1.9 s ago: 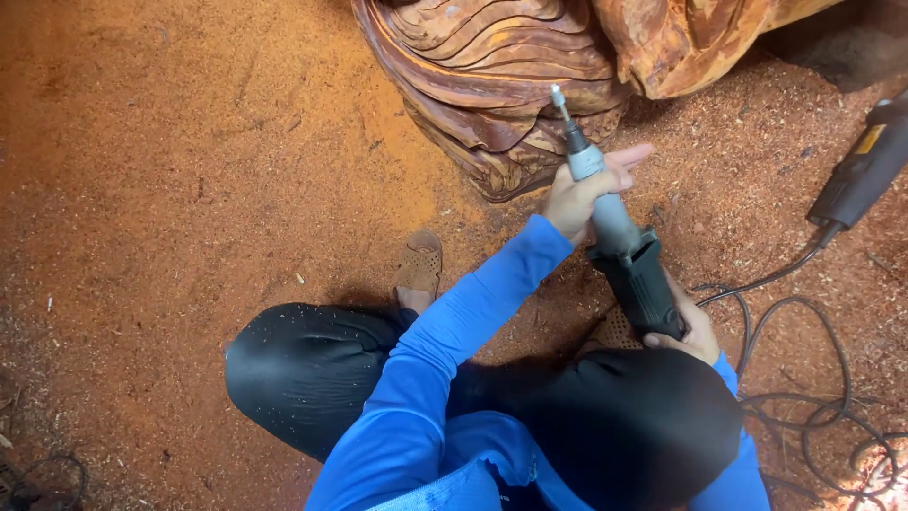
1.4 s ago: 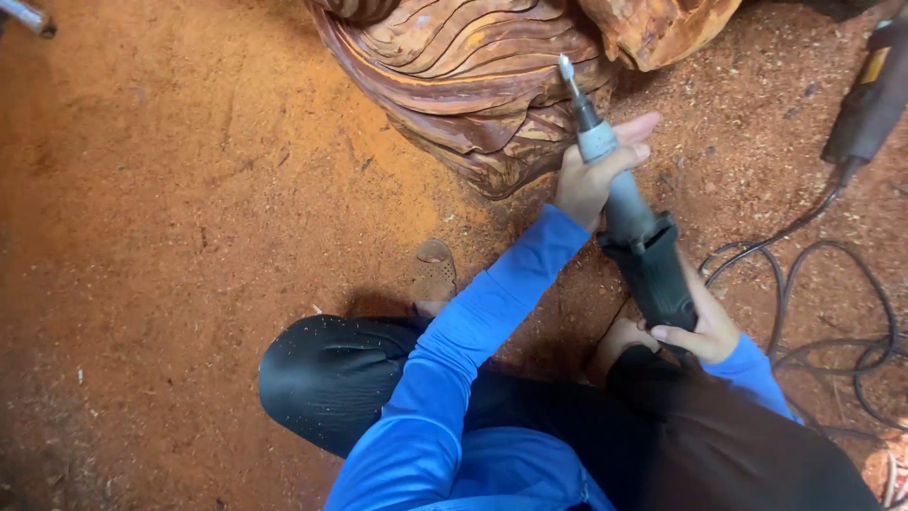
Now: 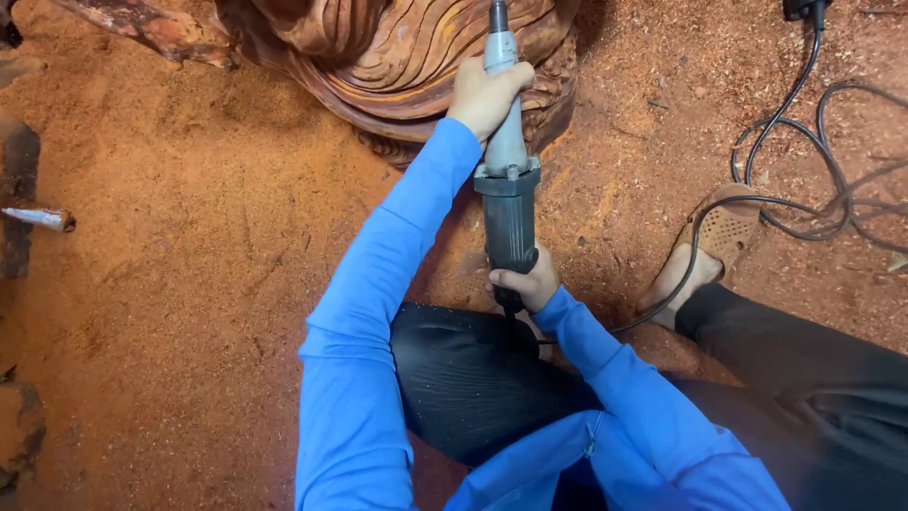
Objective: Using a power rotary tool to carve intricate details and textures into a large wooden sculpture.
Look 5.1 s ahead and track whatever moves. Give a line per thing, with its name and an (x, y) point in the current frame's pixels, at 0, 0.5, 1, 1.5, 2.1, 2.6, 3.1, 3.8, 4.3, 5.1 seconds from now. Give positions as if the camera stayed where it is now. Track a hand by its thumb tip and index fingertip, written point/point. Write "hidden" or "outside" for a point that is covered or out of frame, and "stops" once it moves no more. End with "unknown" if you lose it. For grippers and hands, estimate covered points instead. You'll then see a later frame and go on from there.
grey and teal corded rotary die grinder: (506, 179) (508, 175) (511, 179) (512, 177) (521, 179) (525, 173) (530, 173) (528, 176) stops
left hand: (530, 78)/(509, 84) (527, 70)/(510, 78) (534, 72)/(512, 84) (532, 70)/(511, 79) (550, 76)/(538, 87) (543, 65)/(518, 77) (552, 66)/(528, 83) (549, 70)/(527, 84) (549, 75)/(528, 86) (549, 78)/(528, 91)
right hand: (489, 274)/(493, 257) (491, 272)/(495, 256) (494, 281)/(491, 270) (498, 276)/(501, 259) (501, 286)/(491, 277) (512, 280)/(515, 268) (520, 283)/(507, 264) (512, 282)/(512, 271) (509, 287)/(504, 279) (508, 290)/(495, 270)

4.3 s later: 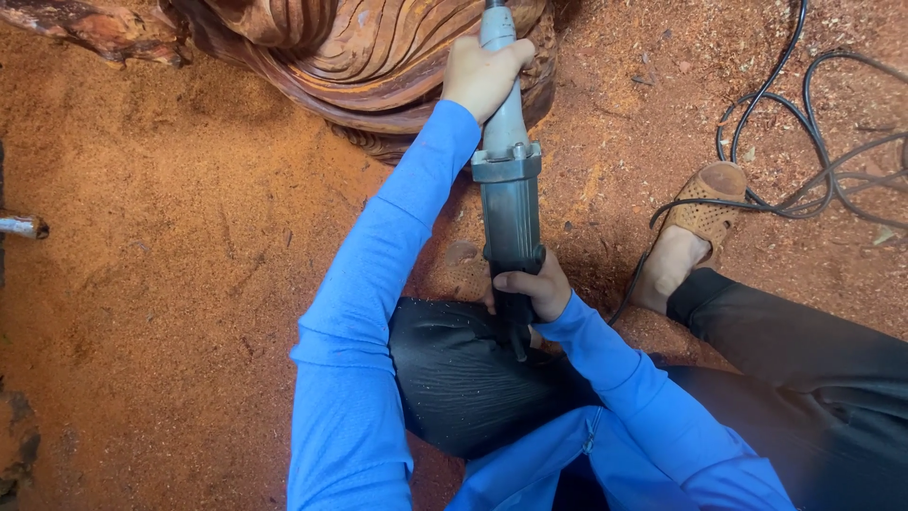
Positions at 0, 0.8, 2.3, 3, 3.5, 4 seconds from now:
grey and teal corded rotary die grinder: (506, 168) (504, 171) (507, 168) (480, 169) (479, 169) (505, 181)
left hand: (525, 57)/(503, 70) (525, 60)/(504, 75) (531, 63)/(503, 74) (521, 55)/(521, 64) (522, 66)/(499, 73) (538, 69)/(512, 79)
right hand: (493, 283)/(488, 274) (492, 286)/(478, 265) (488, 285)/(487, 280) (442, 292)/(439, 265) (446, 293)/(447, 283) (481, 296)/(501, 246)

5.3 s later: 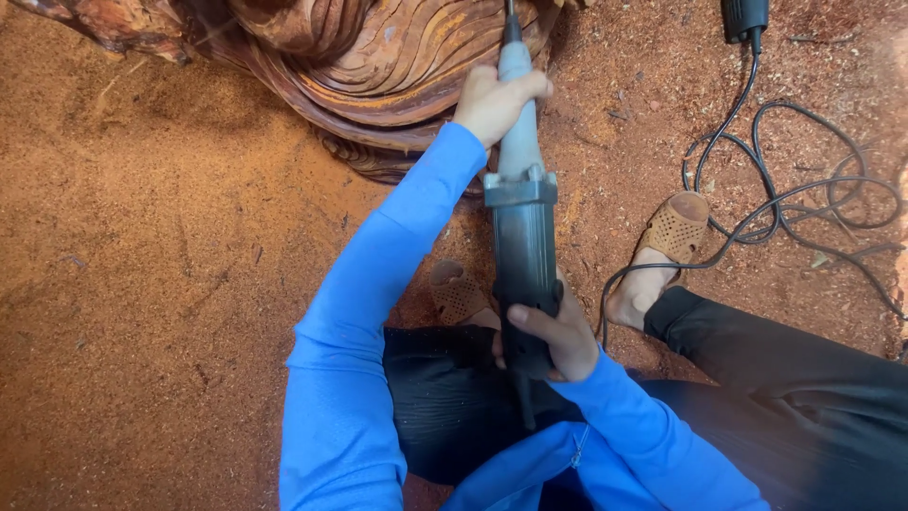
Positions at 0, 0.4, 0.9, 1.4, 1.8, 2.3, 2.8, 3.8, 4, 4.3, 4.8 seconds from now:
grey and teal corded rotary die grinder: (521, 193) (536, 185) (541, 177) (540, 175) (543, 177) (543, 176) (534, 182) (541, 189) (539, 177) (537, 173) (530, 178)
left hand: (551, 91)/(529, 100) (558, 72)/(529, 87) (559, 66)/(525, 80) (560, 65)/(535, 77) (563, 69)/(538, 76) (561, 68)/(534, 77) (555, 79)/(522, 87) (564, 72)/(558, 87) (563, 57)/(551, 78) (559, 61)/(541, 78) (551, 70)/(533, 87)
right hand: (509, 312)/(513, 294) (535, 308)/(581, 219) (540, 300)/(584, 210) (541, 297)/(582, 209) (544, 298)/(585, 210) (540, 303)/(588, 208) (528, 310)/(572, 219) (540, 345)/(596, 237) (537, 336)/(592, 223) (535, 330)/(591, 218) (525, 335)/(585, 223)

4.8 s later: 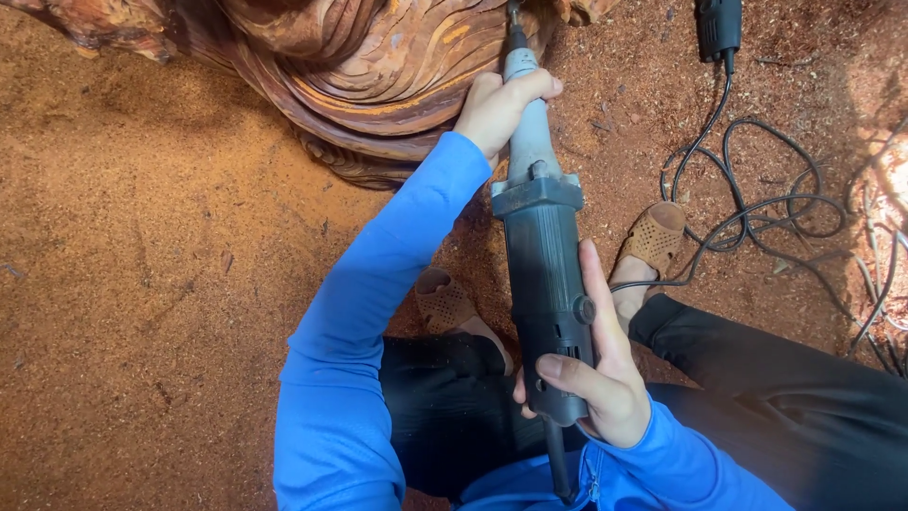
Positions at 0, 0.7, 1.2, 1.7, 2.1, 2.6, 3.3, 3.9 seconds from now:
grey and teal corded rotary die grinder: (538, 199) (531, 203) (530, 205) (528, 207) (593, 258) (694, 127) (696, 64) (678, 45)
left hand: (555, 89)/(536, 104) (549, 91)/(539, 108) (543, 94)/(536, 106) (539, 97)/(534, 109) (567, 129)/(565, 119) (595, 53)/(588, 30) (587, 32)/(596, 37) (541, 48)/(545, 49)
right hand: (541, 362)/(594, 246) (538, 368)/(587, 248) (540, 372)/(586, 251) (541, 374)/(586, 252) (651, 437)/(665, 297) (804, 210)/(764, 122) (832, 97)/(771, 12) (869, 61)/outside

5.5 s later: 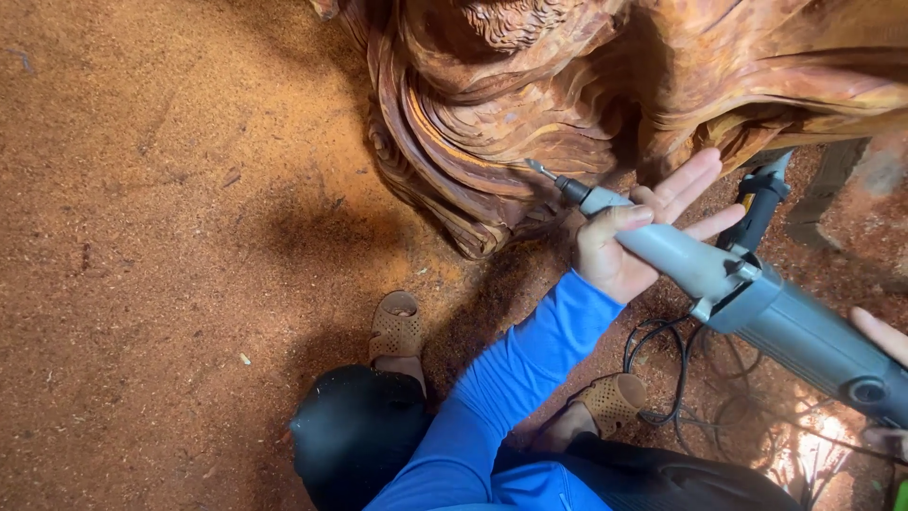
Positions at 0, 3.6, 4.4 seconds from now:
grey and teal corded rotary die grinder: (743, 297) (729, 260) (742, 268)
left hand: (656, 212)/(659, 219) (648, 175)/(646, 186) (654, 186)/(662, 195)

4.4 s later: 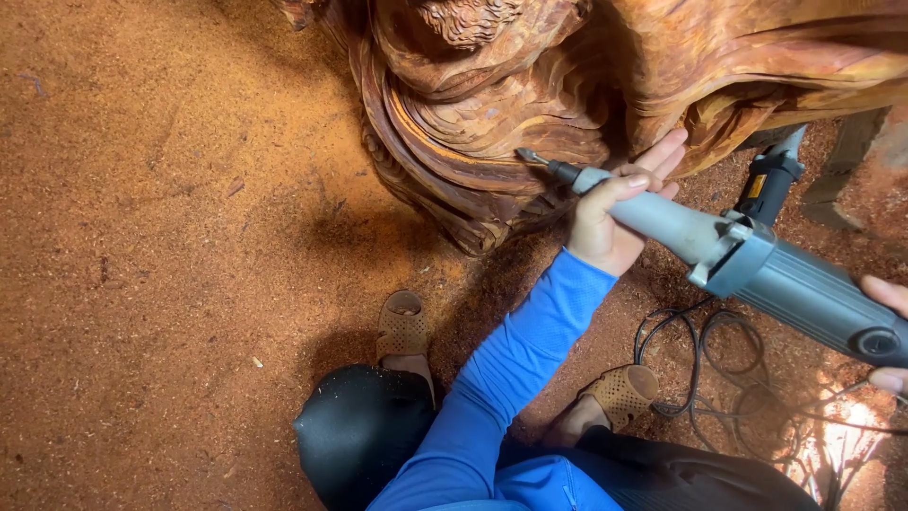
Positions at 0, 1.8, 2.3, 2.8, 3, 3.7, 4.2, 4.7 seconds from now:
left hand: (643, 179)/(651, 188) (643, 168)/(649, 177) (646, 169)/(650, 176) (643, 165)/(639, 176) (644, 164)/(635, 177) (647, 165)/(637, 175) (645, 164)/(631, 175) (646, 164)/(629, 175)

